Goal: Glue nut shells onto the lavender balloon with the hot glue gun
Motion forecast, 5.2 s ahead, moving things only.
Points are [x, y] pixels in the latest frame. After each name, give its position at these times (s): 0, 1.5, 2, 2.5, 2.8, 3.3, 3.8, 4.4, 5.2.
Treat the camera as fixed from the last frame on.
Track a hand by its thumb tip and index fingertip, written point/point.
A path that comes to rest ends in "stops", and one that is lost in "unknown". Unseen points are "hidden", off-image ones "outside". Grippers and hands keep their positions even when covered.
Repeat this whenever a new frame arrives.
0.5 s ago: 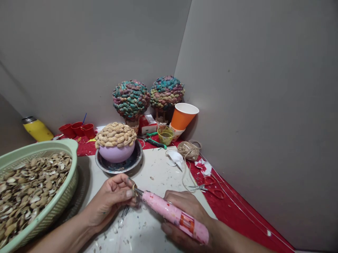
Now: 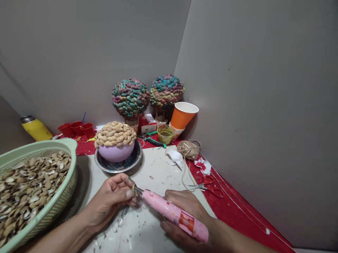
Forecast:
tan nut shell: [134, 189] [134, 187] [133, 186] [133, 185] [132, 184] [132, 183] [131, 182] [134, 186] [135, 185]
left hand: [135, 192]/[132, 187] [133, 191]/[130, 183] [133, 189]/[129, 180] [132, 188]/[129, 179] [131, 187]/[127, 178] [131, 186]/[127, 177] [131, 184]/[127, 175] [136, 191]/[131, 182] [134, 187]/[129, 179]

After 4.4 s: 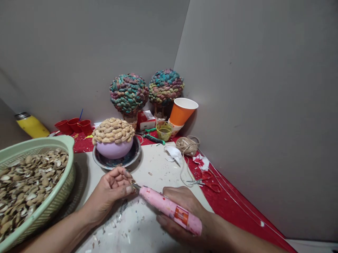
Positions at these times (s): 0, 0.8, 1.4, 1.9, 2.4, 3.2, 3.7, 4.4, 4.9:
pink hot glue gun: [170, 209] [169, 209] [169, 208] [168, 207] [167, 196] [147, 195] stops
tan nut shell: [132, 183] [132, 181] [131, 179] [130, 179] [130, 182] [126, 201] [126, 193] [118, 178] [115, 187]
lavender balloon with nut shells: [114, 139] [114, 139] [114, 139] [114, 139] [114, 139] [114, 139] [111, 142] [114, 146] [116, 148]
left hand: [134, 187]/[129, 179] [131, 184]/[126, 175] [130, 181]/[125, 174] [129, 181]/[125, 173] [129, 184]/[125, 176] [126, 207]/[120, 192] [124, 197]/[119, 186] [118, 181]/[108, 178] [118, 190]/[108, 187]
right hand: [158, 217]/[170, 219] [157, 216]/[170, 219] [157, 214]/[169, 217] [157, 214]/[169, 217] [156, 203]/[168, 210] [150, 186]/[145, 169] [111, 133]/[109, 119] [117, 125]/[118, 126] [118, 126]/[120, 133]

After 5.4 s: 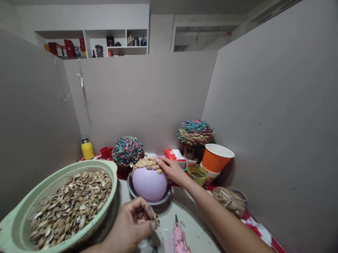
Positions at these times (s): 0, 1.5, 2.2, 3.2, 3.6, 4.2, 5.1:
teal and pink shell-covered ornament: [128, 151] [130, 144] [145, 134] [161, 135] [164, 136] [161, 138] [160, 136]
left hand: [161, 224]/[149, 218] [156, 226]/[149, 204] [154, 227]/[148, 197] [156, 224]/[149, 200] stops
right hand: [157, 159]/[155, 164] [127, 156]/[123, 139] [141, 138]/[145, 122] [162, 139]/[165, 123] [168, 141]/[168, 123] [166, 143]/[169, 126] [164, 142]/[167, 127]

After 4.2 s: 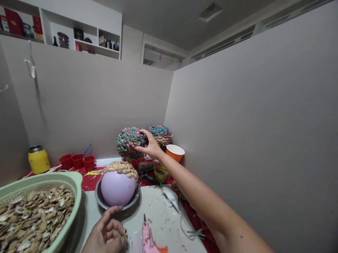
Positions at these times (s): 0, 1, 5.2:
pink hot glue gun: [148, 242] [148, 242] [181, 209]
right hand: [136, 147]/[139, 131] [134, 146]/[137, 132] [172, 211]/[165, 214]

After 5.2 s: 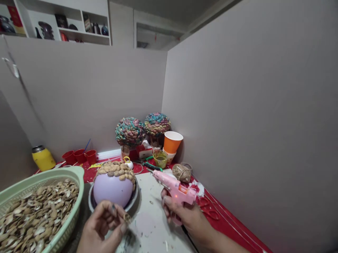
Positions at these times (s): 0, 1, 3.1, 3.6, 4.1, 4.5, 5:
pink hot glue gun: [175, 190] [174, 242] [165, 219] stops
tan nut shell: hidden [129, 216] [83, 178] hidden hidden hidden hidden
lavender balloon with nut shells: [114, 185] [114, 185] [114, 188] [117, 188] [119, 188] stops
right hand: [166, 193]/[162, 196] outside [120, 157]/[114, 154] [119, 158]/[112, 166] [118, 158]/[111, 167] stops

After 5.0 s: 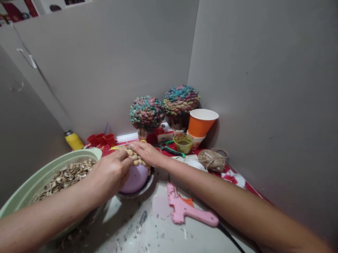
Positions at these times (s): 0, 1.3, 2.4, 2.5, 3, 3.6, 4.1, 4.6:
lavender balloon with nut shells: [135, 171] [130, 171] [123, 175] [123, 176] [123, 177] [123, 176] [124, 176] [126, 176]
left hand: [129, 167]/[131, 168] [118, 170]/[121, 164] [130, 148]/[136, 148] [130, 148]/[136, 149] [129, 149]/[136, 152] [129, 150]/[136, 151] [129, 149]/[136, 150] [127, 147]/[135, 151]
right hand: [130, 144]/[126, 152] [130, 145]/[125, 151] [128, 169]/[124, 169] [128, 168]/[125, 168] [128, 169]/[125, 169] [131, 174]/[123, 170] [134, 178]/[127, 174] [137, 176]/[131, 178]

